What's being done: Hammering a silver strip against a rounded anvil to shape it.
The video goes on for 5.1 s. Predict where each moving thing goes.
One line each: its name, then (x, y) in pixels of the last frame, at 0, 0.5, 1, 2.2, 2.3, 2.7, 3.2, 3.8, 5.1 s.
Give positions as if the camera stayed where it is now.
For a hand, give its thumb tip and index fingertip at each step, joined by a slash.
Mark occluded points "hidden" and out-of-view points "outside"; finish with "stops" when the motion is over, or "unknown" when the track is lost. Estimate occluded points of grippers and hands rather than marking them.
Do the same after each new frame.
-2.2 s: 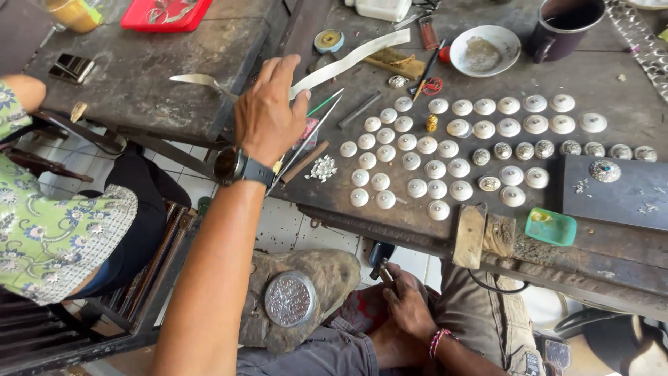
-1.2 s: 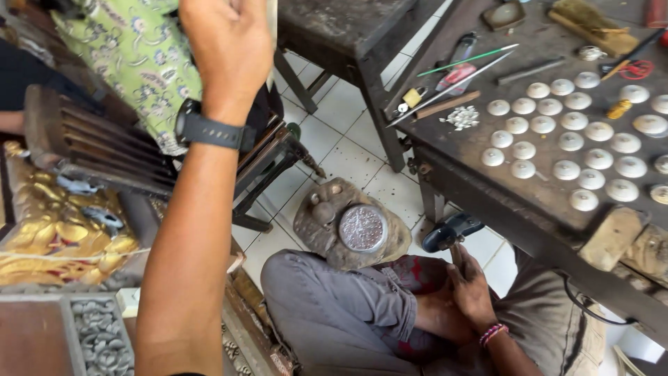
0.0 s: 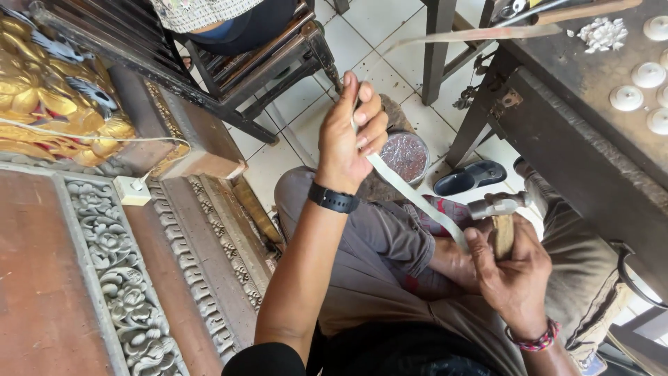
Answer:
long thin silver strip: (374, 159) (349, 118) (461, 275) (442, 146) (448, 132) (429, 148) (412, 135) (409, 138) (409, 145)
small ball-peen hammer with wooden handle: (502, 228) (563, 241) (579, 274) (503, 257) (505, 248) (473, 227) (449, 185) (429, 160) (427, 156)
left hand: (343, 79)/(363, 102) (339, 135)/(362, 125) (398, 263)/(433, 241) (427, 117)/(454, 136) (434, 108)/(460, 120) (412, 134)/(437, 126) (391, 136)/(395, 124) (397, 139)/(410, 123) (423, 112)/(410, 115)
right hand: (470, 233)/(491, 249) (534, 236)/(522, 253) (620, 268)/(514, 232) (475, 266)/(476, 270) (478, 253)/(473, 262) (451, 226)/(459, 241) (427, 189)/(435, 190) (409, 169)/(418, 165) (416, 158)/(420, 167)

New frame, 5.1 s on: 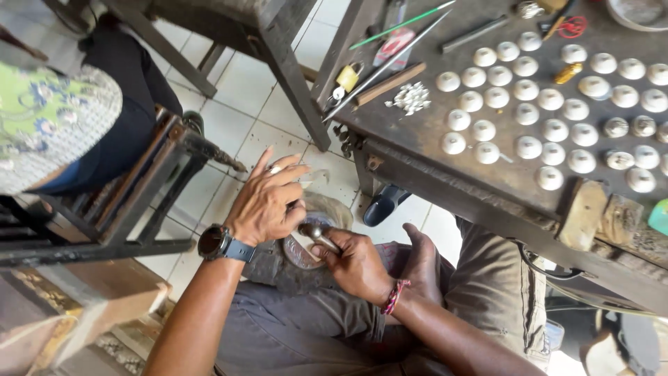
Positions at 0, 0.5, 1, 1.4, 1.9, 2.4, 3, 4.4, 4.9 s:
long thin silver strip: (303, 238) (300, 213) (322, 231) (311, 223) (298, 212) (306, 222) (312, 221) (302, 223) (304, 224)
small ball-peen hammer with wooden handle: (325, 241) (321, 235) (331, 232) (331, 234) (328, 239) (350, 231) (344, 234) (343, 236) (318, 182)
short steel punch rod: (475, 33) (475, 33) (494, 26) (390, 122) (268, 235) (291, 244) (277, 245) (298, 245) (303, 251)
left hand: (301, 204)/(291, 209) (369, 134)/(344, 139) (479, 40)/(484, 26) unknown
right hand: (314, 248)/(323, 254) (324, 244)/(328, 245) (327, 246)/(333, 244) (327, 247)/(327, 240) (322, 247)/(321, 241) (331, 246)/(341, 239) (326, 247)/(338, 243) (323, 248)/(333, 241) (303, 206)/(317, 197)

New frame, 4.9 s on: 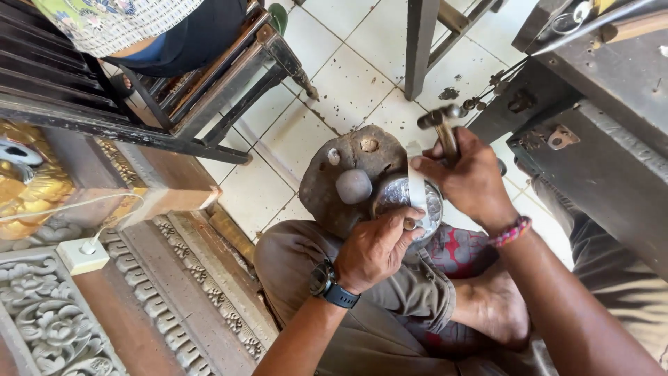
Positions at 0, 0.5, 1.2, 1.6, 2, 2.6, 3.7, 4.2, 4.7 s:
long thin silver strip: (416, 188) (393, 165) (398, 187) (388, 180) (395, 182) (407, 180) (415, 191) (415, 191) (385, 171)
small ball-peen hammer with wooden handle: (447, 139) (426, 135) (453, 173) (414, 159) (434, 162) (434, 170) (457, 205) (449, 144) (408, 133)
short steel punch rod: (411, 223) (421, 236) (415, 240) (419, 248) (395, 234) (409, 228) (399, 225) (418, 247) (413, 236)
left hand: (421, 232)/(421, 214) (420, 235)/(423, 218) (415, 242)/(423, 222) (419, 249)/(425, 227) (409, 239)/(406, 224) (417, 237)/(415, 225) (404, 236)/(400, 221) (416, 260)/(419, 230) (418, 263)/(419, 238)
right hand: (416, 164)/(437, 158) (394, 171)/(415, 153) (427, 196)/(440, 186) (400, 188)/(413, 174) (405, 190)/(422, 180) (414, 190)/(427, 184) (427, 221)/(444, 204) (410, 172)/(438, 158) (381, 158)/(393, 150)

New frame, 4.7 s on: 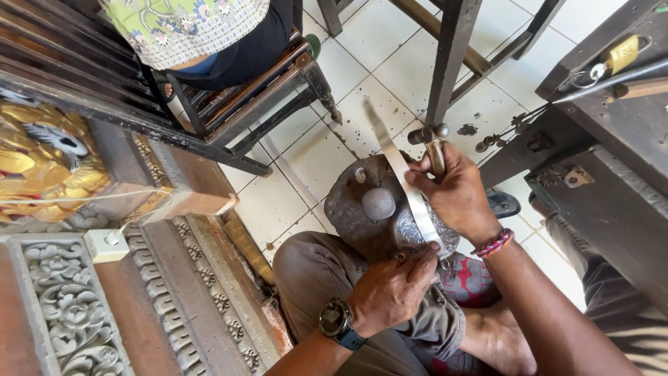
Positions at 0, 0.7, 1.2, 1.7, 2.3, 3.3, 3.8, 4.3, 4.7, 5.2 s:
small ball-peen hammer with wooden handle: (435, 157) (486, 237) (474, 236) (475, 234) (474, 234) (522, 282) (521, 305) (522, 306) (521, 307) (536, 316)
short steel punch rod: (433, 251) (432, 252) (409, 233) (400, 235) (409, 228) (424, 242) (427, 248) stops
left hand: (436, 276)/(439, 252) (433, 268)/(433, 245) (418, 244)/(420, 225) (412, 236)/(412, 220) (406, 222)/(409, 212) (436, 252)/(432, 237) (435, 253)/(433, 239) (433, 254)/(432, 241) stops
right hand: (407, 177)/(420, 170) (449, 251)/(470, 247) (441, 247)/(458, 246) (440, 244)/(459, 241) (441, 245)/(461, 242) (491, 285)/(504, 284) (491, 307)/(515, 260) (491, 307)/(523, 255) (513, 318)/(526, 280) (527, 325)/(551, 285)

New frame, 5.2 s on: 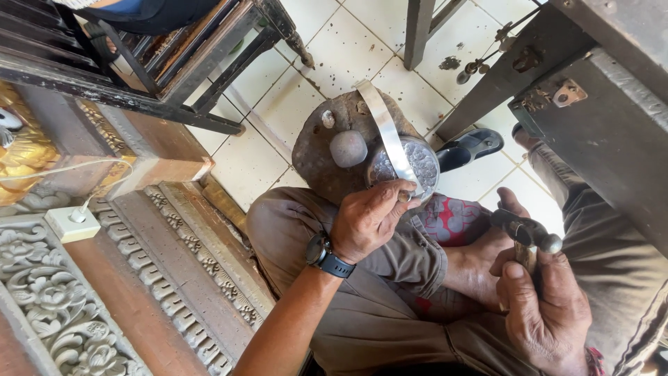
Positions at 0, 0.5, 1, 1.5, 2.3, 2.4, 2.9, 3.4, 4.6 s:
long thin silver strip: (389, 136) (387, 135) (391, 137) (391, 134) (393, 136) (393, 136) (393, 134) (401, 130) (408, 128)
small ball-peen hammer with wooden handle: (525, 256) (529, 259) (496, 206) (503, 214) (460, 179) (460, 178) (460, 176) (504, 206) (512, 240)
short steel punch rod: (405, 195) (404, 191) (409, 192) (405, 189) (411, 189) (412, 189) (416, 189) (420, 190) (426, 192)
left hand: (409, 201)/(407, 188) (413, 200)/(408, 188) (417, 198)/(413, 183) (418, 199)/(410, 188) (423, 196)/(415, 186) (424, 194)/(417, 184) (433, 194)/(423, 181) (428, 195)/(419, 180) (428, 198)/(418, 185)
right hand: (515, 266)/(542, 222) (519, 265)/(540, 224) (471, 216)/(485, 208) (482, 223)/(491, 211) (430, 191)/(448, 177) (430, 191)/(448, 176) (431, 191)/(447, 177) (473, 217)/(488, 204) (488, 251)/(500, 234)

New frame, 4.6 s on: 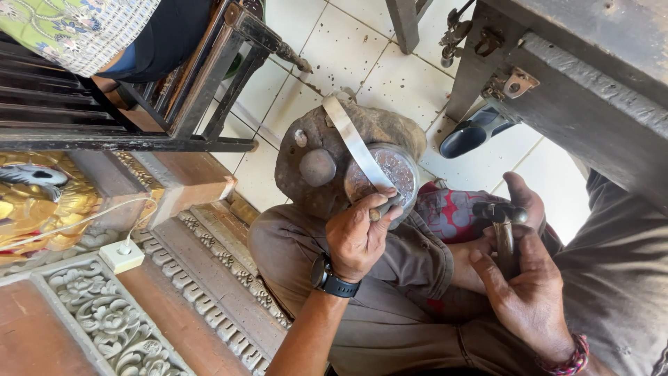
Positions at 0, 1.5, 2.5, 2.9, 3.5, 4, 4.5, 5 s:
long thin silver strip: (356, 146) (337, 166) (351, 162) (350, 165) (364, 153) stops
small ball-peen hammer with wooden handle: (504, 238) hidden (488, 213) (439, 252) (458, 176) (450, 174) (455, 176) (481, 196)
short steel punch rod: (385, 208) (384, 216) (398, 214) (395, 215) (390, 216) (385, 204) (378, 206) (383, 210)
left hand: (398, 209)/(362, 209) (386, 217)/(383, 212) (396, 222)/(391, 213) (396, 217)/(398, 212) (399, 214)/(394, 216) (399, 207)/(390, 203) (395, 209)/(386, 200) (396, 211)/(389, 207)
right hand: (479, 252)/(490, 232) (487, 279)/(474, 248) (489, 259)/(486, 201) (435, 259)/(444, 234) (417, 202)/(441, 203) (413, 199)/(434, 199) (419, 197)/(434, 201) (446, 215)/(462, 221)

